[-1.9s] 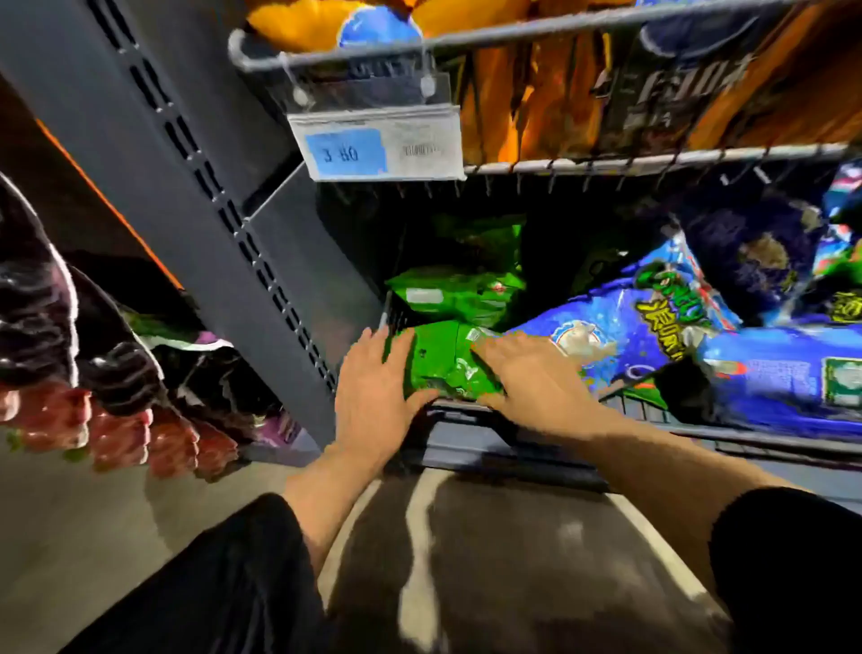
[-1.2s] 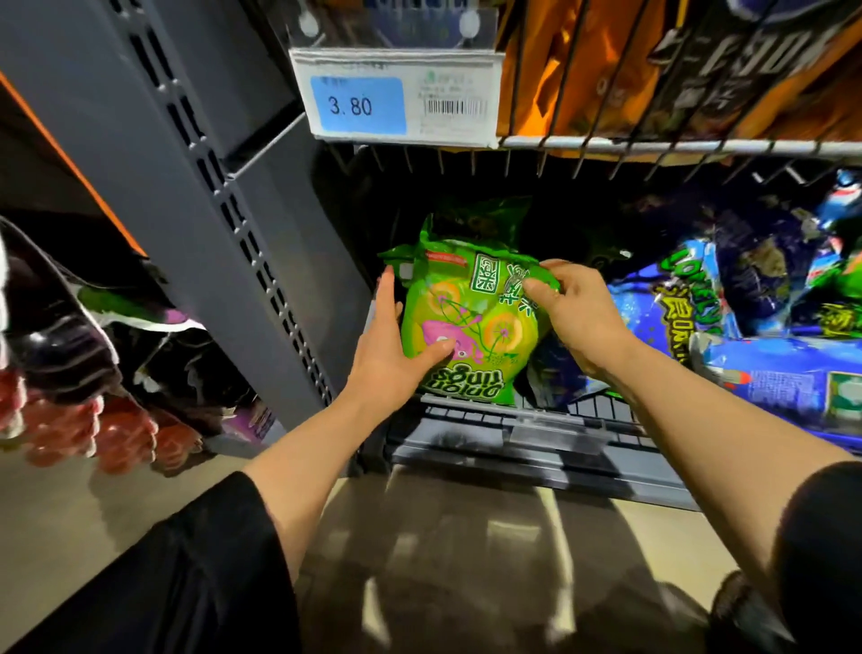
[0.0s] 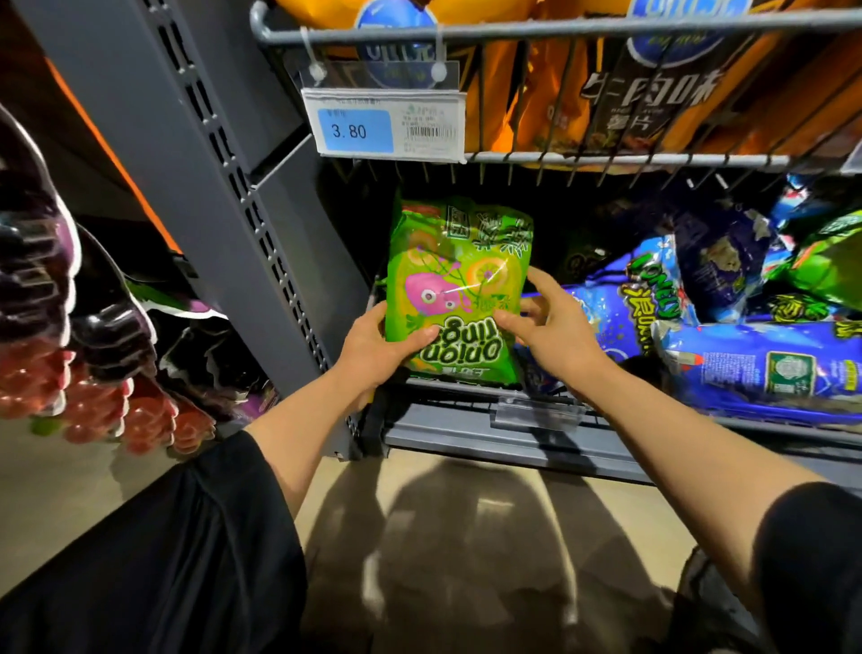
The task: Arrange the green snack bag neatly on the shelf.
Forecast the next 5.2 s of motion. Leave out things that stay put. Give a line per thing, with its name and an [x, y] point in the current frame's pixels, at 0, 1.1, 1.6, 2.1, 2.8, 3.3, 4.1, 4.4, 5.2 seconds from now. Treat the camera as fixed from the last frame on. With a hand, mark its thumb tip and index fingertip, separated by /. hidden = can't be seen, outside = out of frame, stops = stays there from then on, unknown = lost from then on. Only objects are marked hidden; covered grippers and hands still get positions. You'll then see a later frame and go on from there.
green onion rings bag with bicycle cartoon: [458, 293] [473, 280] [501, 311] [496, 295] [440, 299] [445, 307] [446, 322] [436, 333] [436, 333]
blue Lonely God snack bag: [620, 313] [620, 313] [620, 313] [620, 313] [620, 313] [620, 313] [660, 303] [681, 303] [774, 271]
blue snack bag with green label: [768, 371] [768, 371] [768, 371] [768, 371] [768, 371] [768, 371] [768, 371] [768, 371] [846, 373]
left hand: [442, 335]/[421, 313] [441, 306]/[426, 234] [461, 313]/[509, 248] [457, 309]/[410, 290] [408, 334]/[404, 270] [458, 342]/[439, 241] [491, 375]/[504, 294] [573, 340]/[575, 264] [718, 318]/[700, 266]
right hand: [492, 320]/[511, 272] [486, 300]/[574, 196] [535, 337]/[534, 233] [552, 285]/[569, 330] [479, 305]/[525, 235] [490, 322]/[521, 257] [677, 307]/[680, 309] [653, 334]/[714, 263] [798, 425]/[835, 372]

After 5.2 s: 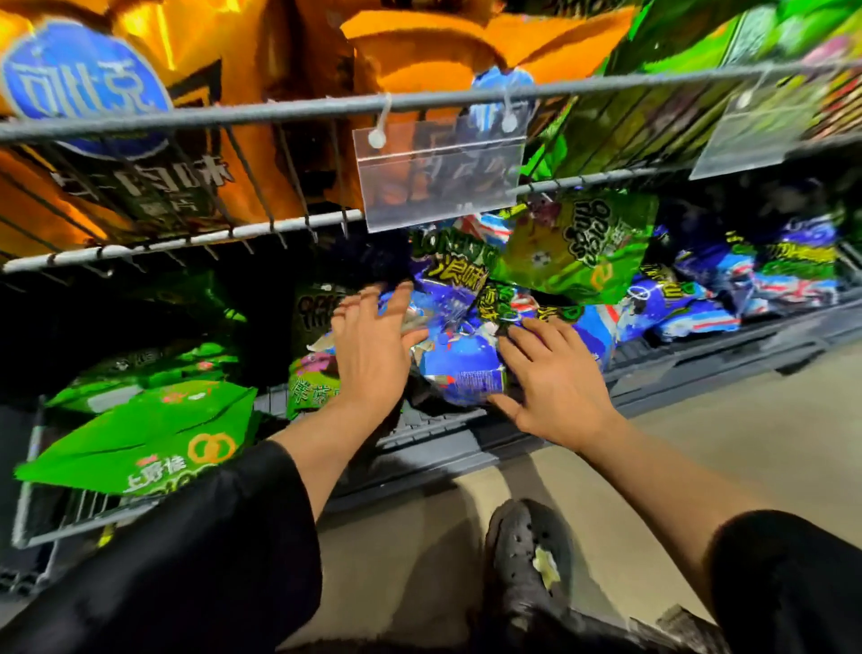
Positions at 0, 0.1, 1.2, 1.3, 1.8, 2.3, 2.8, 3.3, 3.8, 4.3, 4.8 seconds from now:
green onion rings bag with bicycle cartoon: [151, 442] [151, 442] [123, 450] [107, 459] [50, 477] outside outside outside outside outside outside
green onion rings bag with purple onion cartoon: [33, 415] [33, 415] [33, 415] [99, 380] [121, 363] [161, 410] [236, 402] [201, 397] [193, 404] [147, 358] [154, 321]
blue Lonely God snack bag: [434, 290] [444, 290] [457, 296] stops
blue snack bag with green label: [519, 351] [520, 351] [538, 350] stops
left hand: [422, 333]/[397, 289] [436, 329]/[417, 290] [189, 449]/[146, 385] [163, 471]/[136, 393] [150, 462]/[148, 399] [104, 330]/[163, 382] [258, 455]/[217, 359] [246, 418]/[205, 337] [224, 392]/[213, 350] [165, 374]/[139, 313] [85, 407]/[86, 382]
right hand: [497, 407]/[511, 353] [510, 407]/[511, 352] [214, 366]/[237, 334] [194, 376]/[217, 327] [233, 342]/[247, 344] [326, 362]/[313, 350] [314, 385]/[365, 337] [305, 411]/[312, 340] [294, 348]/[314, 327] [249, 339]/[256, 309] [279, 294]/[283, 267]

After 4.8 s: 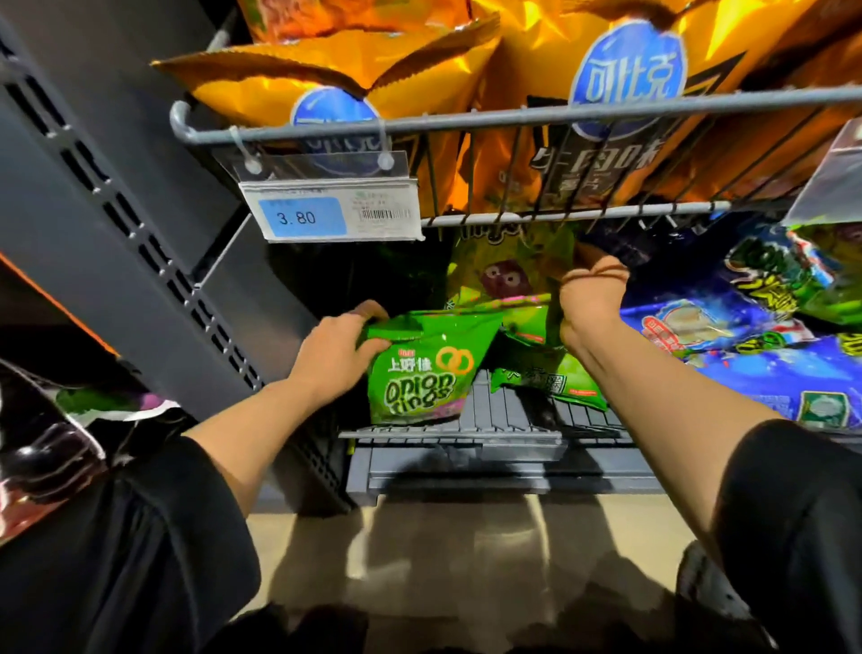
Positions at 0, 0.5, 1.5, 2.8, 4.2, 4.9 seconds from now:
green onion rings bag with bicycle cartoon: [426, 367] [430, 376] [407, 366] [421, 407] [493, 490] [434, 379]
green onion rings bag with purple onion cartoon: [505, 281] [407, 312] stops
green onion rings bag: [432, 276] [432, 276] [432, 276] [429, 272] [535, 326] [475, 264]
left hand: [388, 340]/[386, 321] [390, 360]/[403, 337] [416, 343]/[415, 289] [441, 364]/[431, 325] [469, 388]/[433, 336] [466, 379]/[454, 313]
right hand: [547, 274]/[550, 249] [510, 337]/[507, 329] [465, 327]/[457, 329] [451, 294]/[450, 264] [578, 361]/[587, 332] [493, 308]/[494, 292]

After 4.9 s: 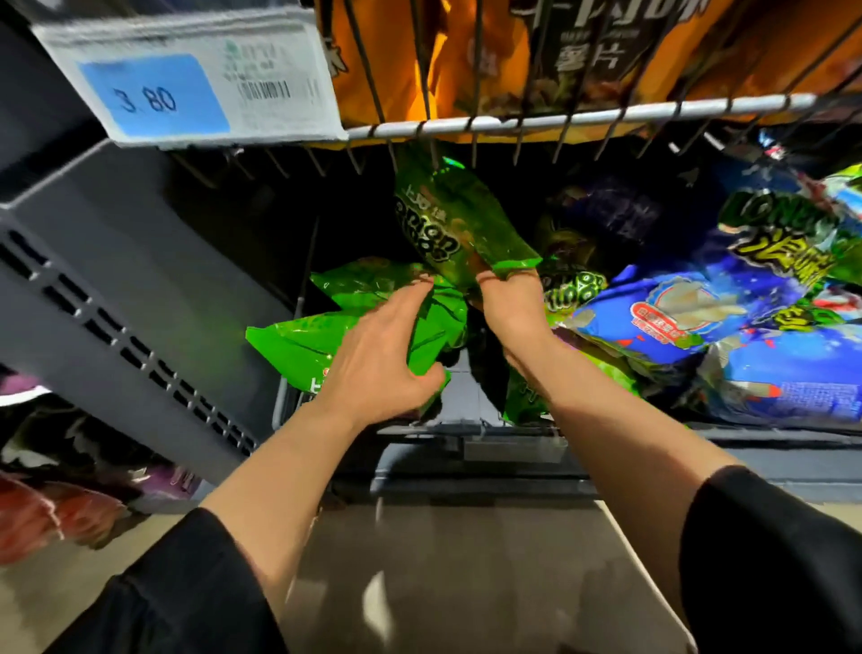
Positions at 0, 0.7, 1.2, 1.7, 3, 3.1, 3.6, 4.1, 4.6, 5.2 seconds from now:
green onion rings bag with bicycle cartoon: [353, 348] [379, 353] [386, 316] [386, 309] [386, 303] [387, 304] [386, 314] [368, 321] stops
green onion rings bag with purple onion cartoon: [374, 283] [374, 283] [405, 240] [408, 233] [398, 227] stops
green onion rings bag: [458, 222] [428, 243] [481, 215] [486, 218] [479, 214] [482, 212] [475, 218] [481, 228] stops
left hand: [443, 361]/[430, 280] [379, 412]/[361, 317] [387, 358]/[394, 294] [388, 374]/[390, 304] [385, 364]/[389, 296] [389, 359]/[390, 294] [400, 345]/[397, 288] [459, 332]/[448, 275] [651, 347]/[619, 295] [565, 339]/[520, 317]
right hand: [480, 277]/[483, 260] [461, 300]/[477, 278] [479, 269]/[483, 262] [462, 272]/[499, 267] [467, 280]/[462, 278] [469, 271]/[467, 270] [452, 277]/[452, 282] [501, 334]/[495, 322] [694, 421]/[677, 352] [698, 377]/[674, 321]

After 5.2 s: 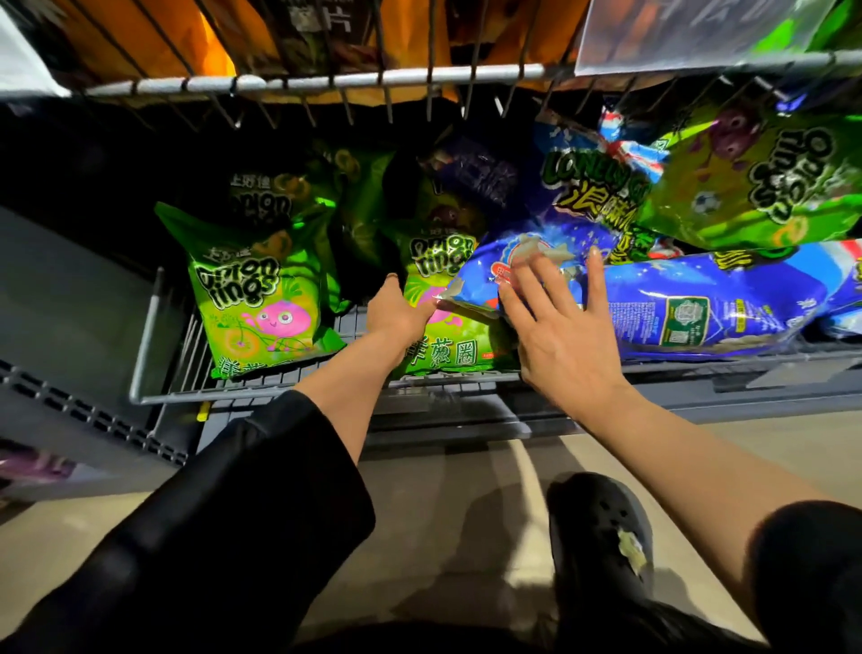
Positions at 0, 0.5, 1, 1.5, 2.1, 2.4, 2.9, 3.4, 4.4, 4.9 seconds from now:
green onion rings bag with bicycle cartoon: [253, 290] [253, 290] [253, 290] hidden hidden hidden hidden hidden [260, 215] [267, 217]
green onion rings bag with football cartoon: [442, 299] [372, 238] [256, 284] [242, 284] [225, 290] [232, 294] [211, 293] [224, 290] [239, 305] [247, 301]
blue Lonely God snack bag: [552, 236] [560, 236] [429, 272] stops
left hand: [437, 299]/[401, 281] [357, 254]/[338, 263] [209, 321]/[188, 269] [198, 287]/[171, 243] [192, 285]/[155, 245] [195, 306]/[104, 243] [258, 372]/[160, 261] [274, 356]/[153, 258] [262, 344]/[225, 271] [305, 350]/[273, 273]
right hand: [536, 327]/[518, 277] [503, 324]/[492, 278] [263, 306]/[323, 263] [259, 314]/[312, 246] [238, 328]/[282, 276] [297, 286]/[299, 276] [300, 304]/[298, 305] [318, 315]/[319, 306] [332, 268]/[324, 276] [368, 278]/[363, 264]

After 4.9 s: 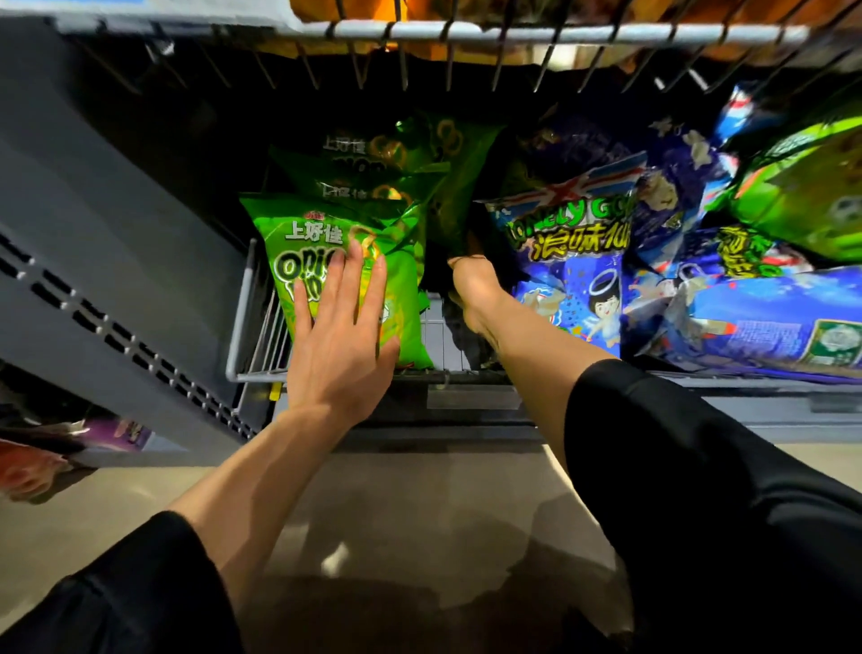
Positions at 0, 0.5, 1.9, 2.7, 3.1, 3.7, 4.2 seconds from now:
blue Lonely God snack bag: [572, 253] [572, 253] [588, 265] [583, 257] [649, 232] [633, 240] [683, 241]
blue snack bag with green label: [768, 324] [768, 324] [768, 324] [768, 324] [768, 324] [710, 309] [716, 307]
left hand: [399, 337]/[378, 252] [377, 345]/[373, 263] [575, 295]/[473, 270] [575, 311]/[492, 251] [625, 277]/[518, 201] [616, 288]/[524, 256] [646, 294]/[558, 242]
right hand: [454, 264]/[447, 249] [435, 241]/[434, 241] [605, 298]/[614, 236] [600, 293]/[609, 233] [692, 306]/[689, 270] [822, 349]/[832, 328] outside

